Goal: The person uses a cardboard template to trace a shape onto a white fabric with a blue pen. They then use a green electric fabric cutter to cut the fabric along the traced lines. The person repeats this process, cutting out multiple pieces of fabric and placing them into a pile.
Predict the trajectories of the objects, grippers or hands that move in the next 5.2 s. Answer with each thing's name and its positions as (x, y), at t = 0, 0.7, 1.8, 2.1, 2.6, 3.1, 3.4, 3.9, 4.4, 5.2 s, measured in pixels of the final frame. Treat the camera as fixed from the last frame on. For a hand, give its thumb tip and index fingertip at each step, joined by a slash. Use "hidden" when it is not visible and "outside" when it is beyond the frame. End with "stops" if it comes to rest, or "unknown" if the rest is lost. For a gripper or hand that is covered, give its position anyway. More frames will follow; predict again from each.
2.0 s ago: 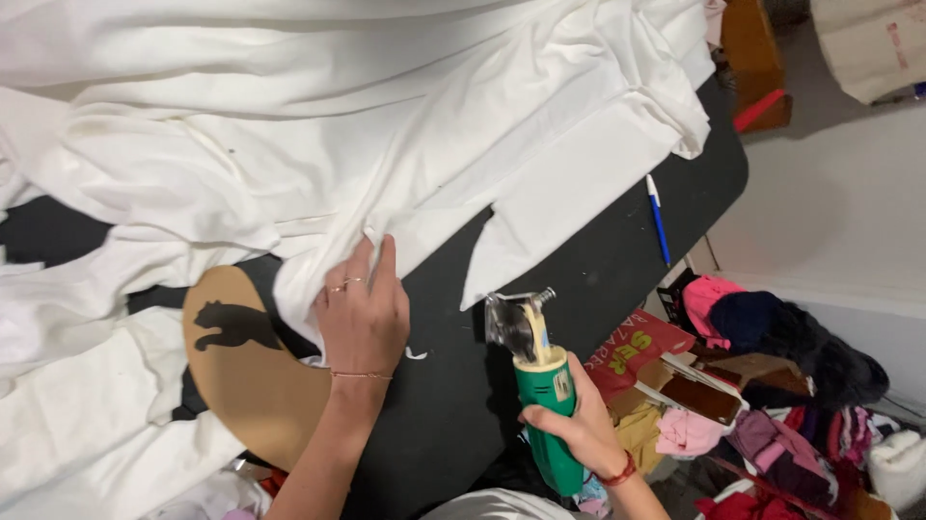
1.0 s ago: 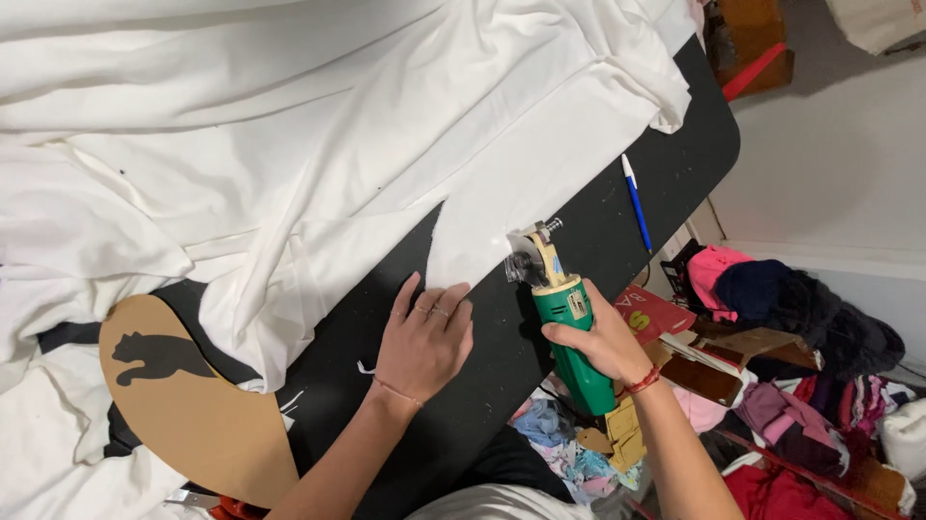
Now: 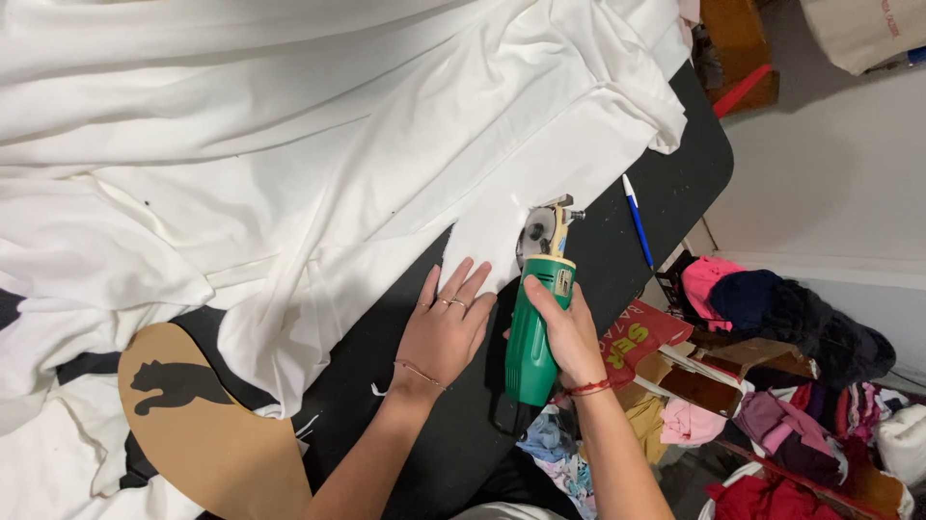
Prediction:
green electric fabric cutter: (541, 296) (563, 254) (635, 201) (635, 173) (619, 136) (599, 124) (584, 110) (557, 108) (524, 129) (526, 204)
curved white fabric piece: hidden hidden (483, 224) (483, 224) (483, 224) (483, 224) (483, 224) (483, 224) (483, 224) (466, 315)
left hand: (487, 312)/(490, 297) (487, 312)/(491, 296) (513, 309)/(513, 305) (509, 311)/(510, 310) (515, 304)/(508, 304) (500, 305)/(495, 303) (504, 308)/(496, 302) (494, 306)/(487, 306) (493, 309)/(481, 314) (484, 402)/(474, 407)
right hand: (504, 274)/(521, 287) (544, 228)/(555, 246) (627, 209)/(612, 175) (630, 197)/(609, 158) (623, 173)/(603, 134) (615, 161)/(585, 128) (610, 146)/(564, 109) (589, 153)/(532, 114) (562, 169)/(493, 137) (557, 253)/(505, 207)

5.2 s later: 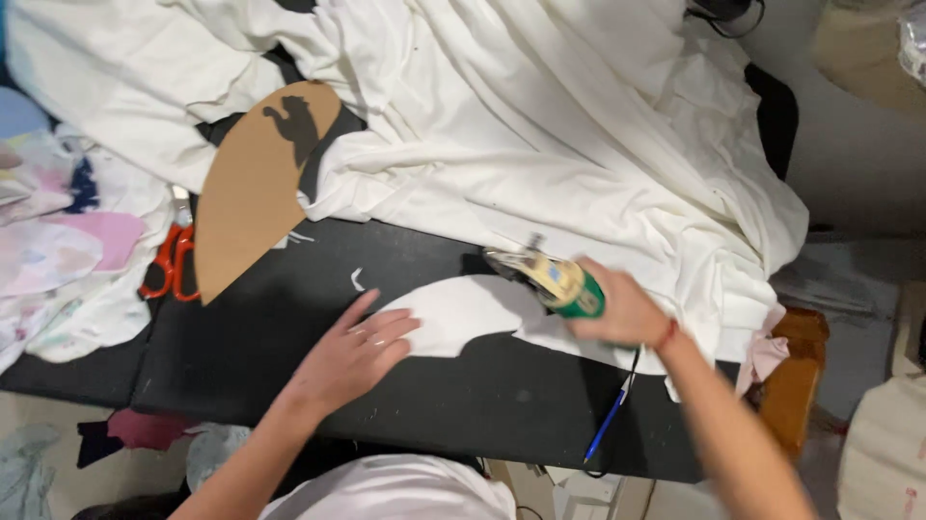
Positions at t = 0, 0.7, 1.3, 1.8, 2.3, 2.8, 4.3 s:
green electric fabric cutter: (570, 289) (549, 365) (500, 399) (507, 387) stops
curved white fabric piece: (456, 312) (319, 350) (319, 350) (319, 350) (319, 350) (319, 350) (329, 319)
curved pink patterned fabric piece: hidden hidden hidden outside (257, 350) (320, 356) (328, 354)
left hand: (414, 351)/(403, 348) (179, 380)/(165, 376) outside outside (256, 420)/(247, 419) (301, 408)/(300, 407) (250, 365)/(239, 353)
right hand: (557, 332)/(557, 276) (499, 380)/(557, 378) (410, 362)/(447, 341) (187, 378)/(139, 342) (352, 357)/(362, 312) (398, 336)/(404, 321) (398, 332)/(412, 320)

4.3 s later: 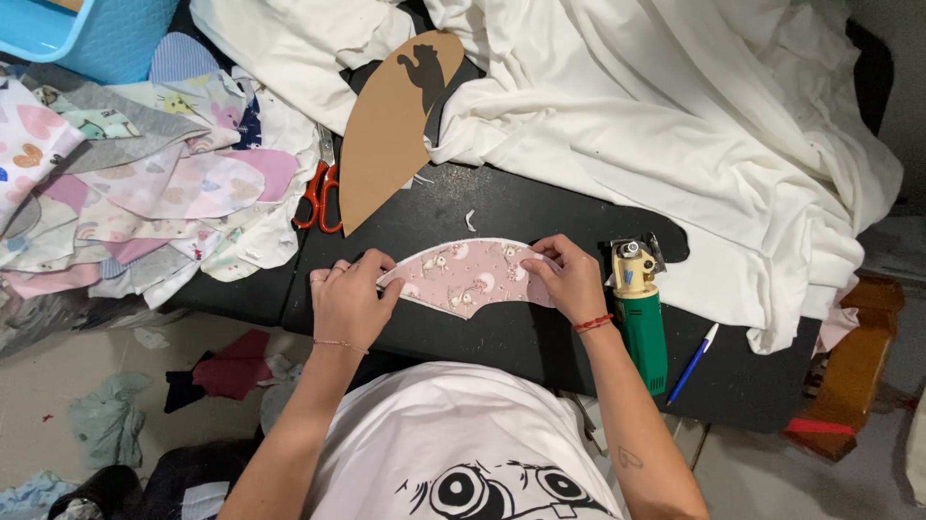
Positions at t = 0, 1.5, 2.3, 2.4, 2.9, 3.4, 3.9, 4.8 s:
curved white fabric piece: (470, 243) (444, 249) hidden hidden hidden hidden hidden hidden
curved pink patterned fabric piece: (467, 274) (458, 280) (345, 337) (323, 323) outside outside outside outside
heart-print fabric piece: (29, 144) (29, 144) (29, 144) (29, 144) (29, 144) (29, 144) outside (125, 211)
left hand: (395, 285)/(386, 273) (469, 348)/(453, 270) (324, 330)/(332, 303) (306, 328)/(315, 302) outside outside outside outside
right hand: (522, 261)/(532, 251) (483, 276)/(497, 259) (323, 338)/(313, 310) (303, 320)/(316, 309) (313, 231)/(312, 197) (369, 242)/(369, 212) (393, 251)/(388, 223) (532, 289)/(528, 265)

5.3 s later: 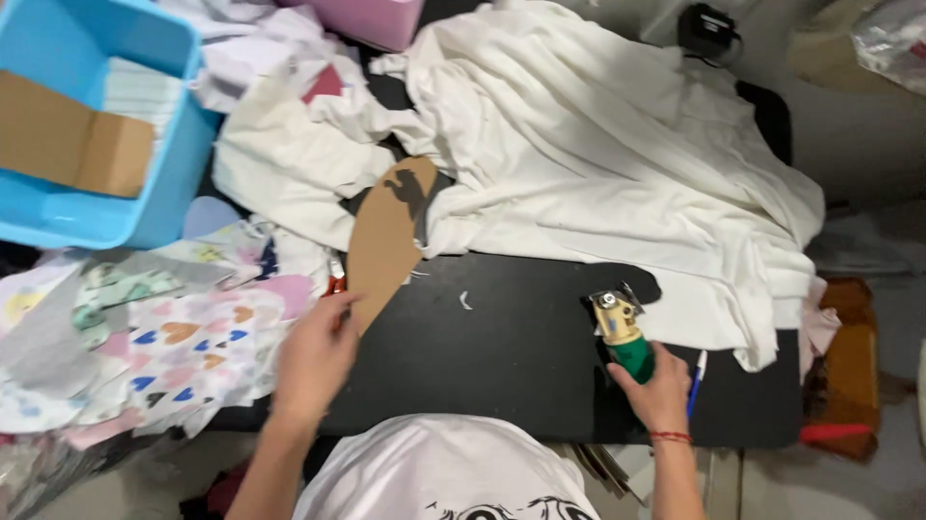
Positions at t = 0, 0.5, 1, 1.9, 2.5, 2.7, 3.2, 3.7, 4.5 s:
green electric fabric cutter: (628, 350) (623, 345) (627, 349) (629, 351) (639, 393) (661, 396) (679, 361) (677, 356) (572, 366)
large white fabric sheet: (608, 166) (609, 176) (607, 181) (613, 179) (614, 176) (608, 177) (610, 184) (610, 188) (619, 181)
heart-print fabric piece: (195, 354) (195, 354) (195, 354) (218, 340) (201, 350) stops
narrow white fabric scrap: hidden hidden hidden hidden hidden hidden (542, 271) (538, 280) (468, 357)
left hand: (355, 318)/(359, 295) (497, 240)/(496, 219) (469, 297)/(489, 290) (225, 314)/(216, 292) (491, 283)/(496, 266) (510, 279)/(508, 264) (516, 275)/(511, 263) (500, 285)/(496, 277) (464, 377)/(465, 387)
right hand: (613, 369)/(654, 341) (608, 363)/(646, 339) (612, 363)/(648, 343) (609, 364)/(650, 347) (632, 398)/(632, 384) (644, 400)/(638, 382) (649, 371)/(658, 363) (644, 367)/(656, 360) (569, 401)/(571, 367)

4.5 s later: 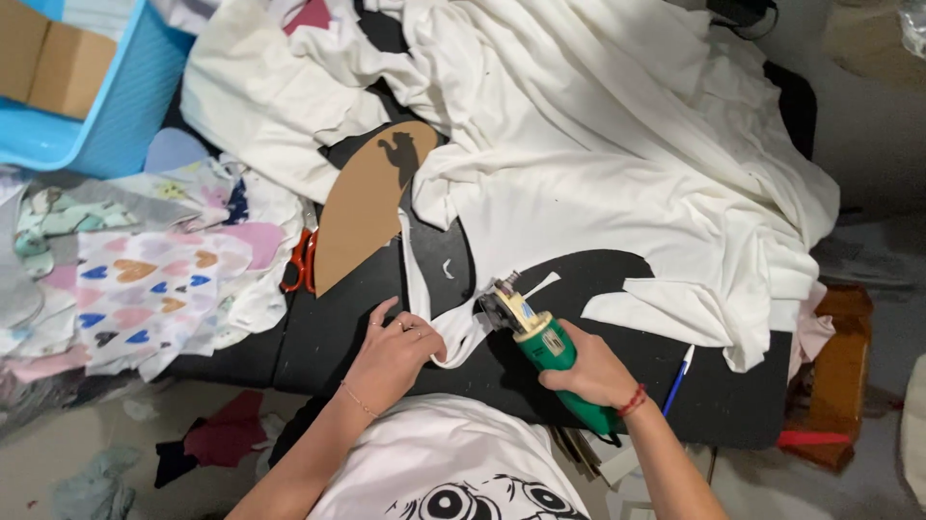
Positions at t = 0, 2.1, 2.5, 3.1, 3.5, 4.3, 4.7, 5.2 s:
green electric fabric cutter: (548, 348) (548, 336) (514, 357) (520, 364) stops
large white fabric sheet: (622, 159) (597, 147) (597, 147) (597, 147) (608, 170) (615, 164) (626, 150) (626, 209)
blue and white pen: (677, 381) (677, 381) (677, 381) (672, 381) (753, 388) (719, 321) (892, 313) (899, 509)
left hand: (435, 349)/(434, 360) outside (272, 297)/(291, 296) (578, 294)/(578, 277) (653, 318)/(649, 296) (521, 207)/(492, 217) (517, 109)/(518, 113) (506, 213)/(511, 193)
right hand: (541, 383)/(549, 350) (511, 368)/(546, 342) (495, 380)/(526, 344) (667, 370)/(693, 367) (748, 402)/(743, 385) (706, 322)/(711, 309) (885, 297)/(890, 292) outside

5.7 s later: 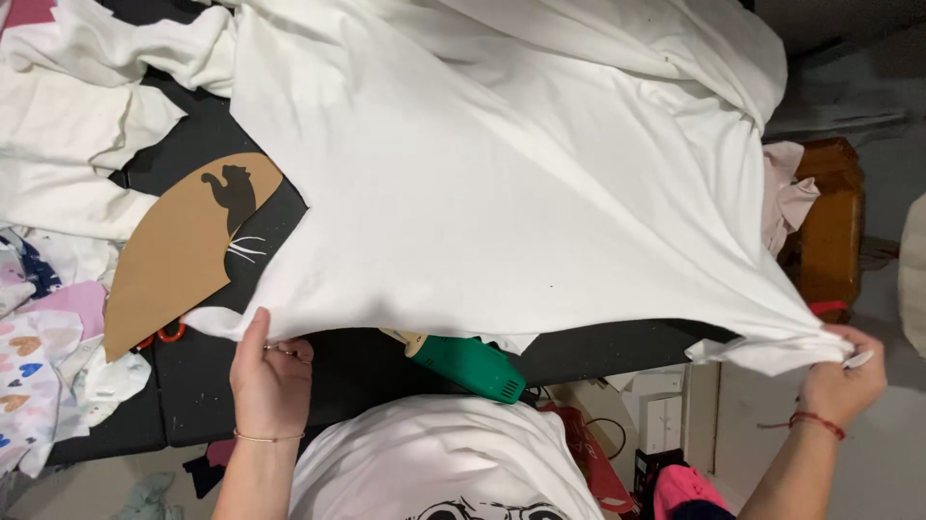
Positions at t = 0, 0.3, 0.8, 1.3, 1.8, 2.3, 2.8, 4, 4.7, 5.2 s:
large white fabric sheet: (514, 166) (511, 145) (502, 102) (496, 103) (501, 115) (495, 110) (491, 121) (495, 116) (486, 102) (490, 97)
blue and white pen: hidden hidden hidden (684, 224) (683, 255) (658, 116) (718, 71) (689, 203) (625, 151) (628, 147)
left hand: (263, 311)/(265, 305) (221, 265)/(218, 261) (263, 242)/(211, 233) (345, 240)/(339, 235) (326, 282)/(323, 280) (357, 117)/(346, 81) (320, 73)/(297, 20) (310, 265)/(307, 252) (298, 198)/(288, 192) (347, 195)/(354, 183)
right hand: (833, 349)/(831, 330) (870, 217)/(872, 201) (731, 160)/(751, 126) (661, 219)/(654, 203) (657, 241)/(642, 238) (629, 106)/(636, 98) (709, 80)/(726, 69) (654, 217)/(662, 223) (595, 157)/(606, 159) (611, 147)/(606, 138)

